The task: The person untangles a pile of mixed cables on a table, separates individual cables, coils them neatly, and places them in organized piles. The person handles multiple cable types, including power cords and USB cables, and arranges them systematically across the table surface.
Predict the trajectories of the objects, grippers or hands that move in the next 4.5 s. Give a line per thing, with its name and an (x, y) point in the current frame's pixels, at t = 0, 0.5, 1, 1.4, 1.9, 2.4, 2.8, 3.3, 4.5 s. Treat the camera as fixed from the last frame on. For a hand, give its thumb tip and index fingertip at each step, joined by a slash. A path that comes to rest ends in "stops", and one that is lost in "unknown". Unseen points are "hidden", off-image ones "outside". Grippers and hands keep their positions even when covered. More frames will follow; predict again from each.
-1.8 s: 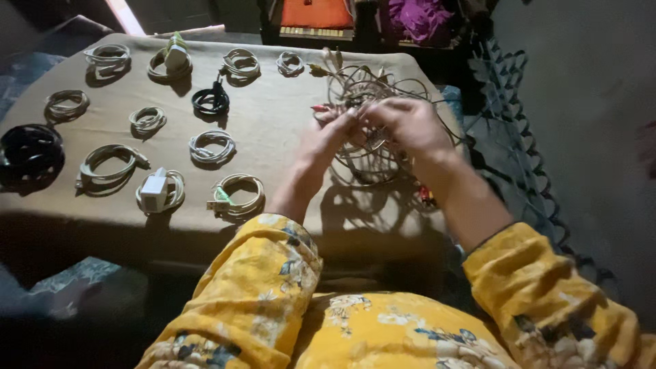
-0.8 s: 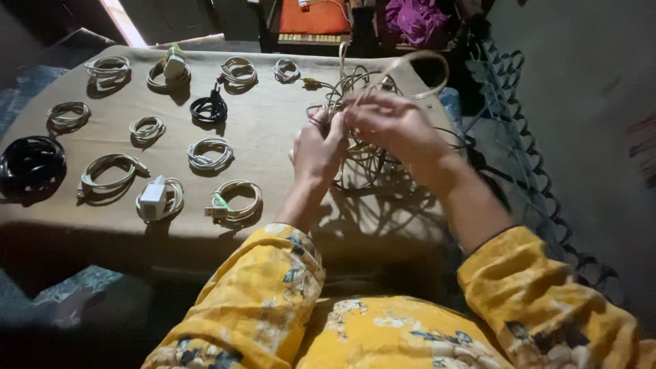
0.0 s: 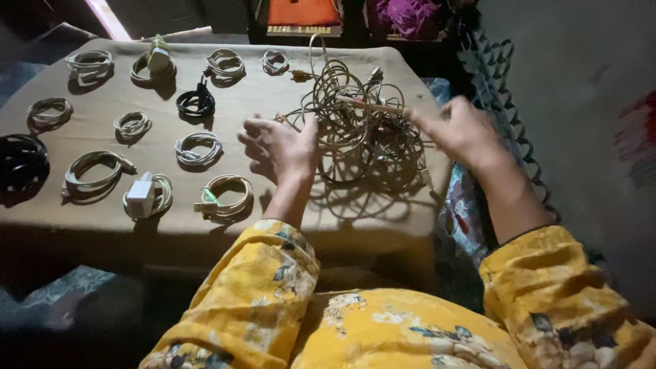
tangled bundle of cables: (359, 125) (363, 134) (368, 135) (364, 141) (366, 149) (367, 146) (375, 145) (366, 142) (364, 156)
left hand: (314, 124)/(261, 119) (337, 120)/(312, 95) (358, 116)/(337, 101) (337, 96)/(349, 99) (356, 106)/(361, 110) (302, 87)/(311, 93) (375, 110)/(379, 117) (306, 95)/(306, 95) (328, 126)/(339, 126)
right hand: (409, 113)/(443, 118) (372, 129)/(370, 118) (370, 119)/(369, 114) (385, 97)/(374, 102) (366, 102)/(369, 118) (409, 102)/(413, 107) (387, 105)/(401, 108) (404, 109)/(408, 118) (340, 87)/(329, 70)

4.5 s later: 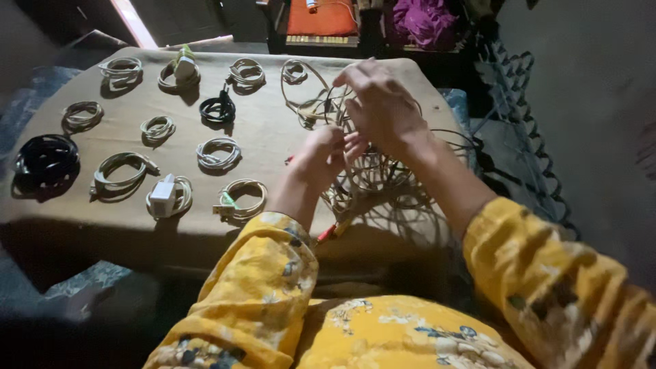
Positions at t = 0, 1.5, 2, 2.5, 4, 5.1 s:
tangled bundle of cables: (374, 164) (381, 147) (378, 147) (373, 144) (372, 153) (371, 158)
left hand: (339, 133)/(349, 133) (333, 118)/(344, 132) (324, 131)/(328, 135) (314, 137)/(288, 114) (345, 123)/(327, 135) (351, 109)/(333, 105)
right hand: (352, 96)/(342, 79) (443, 46)/(420, 49) (424, 60)/(404, 66) (439, 102)/(444, 119) (391, 85)/(383, 83) (356, 106)/(362, 118)

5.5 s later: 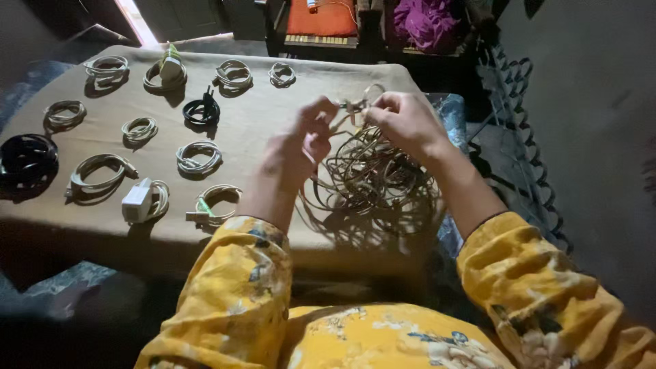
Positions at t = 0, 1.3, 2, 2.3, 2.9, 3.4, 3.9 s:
tangled bundle of cables: (373, 166) (380, 175) (388, 169) (378, 173) (386, 173) (373, 171) (377, 174)
left hand: (327, 132)/(333, 103) (372, 139)/(348, 164) (251, 211)/(271, 228) (287, 192)/(299, 193) (362, 118)/(364, 112) (342, 113)/(339, 110) (371, 127)/(356, 120)
right hand: (366, 114)/(370, 120) (378, 117)/(375, 116) (412, 98)/(404, 104) (387, 121)/(387, 112) (407, 109)/(405, 109) (380, 107)/(377, 104) (382, 97)/(377, 94)

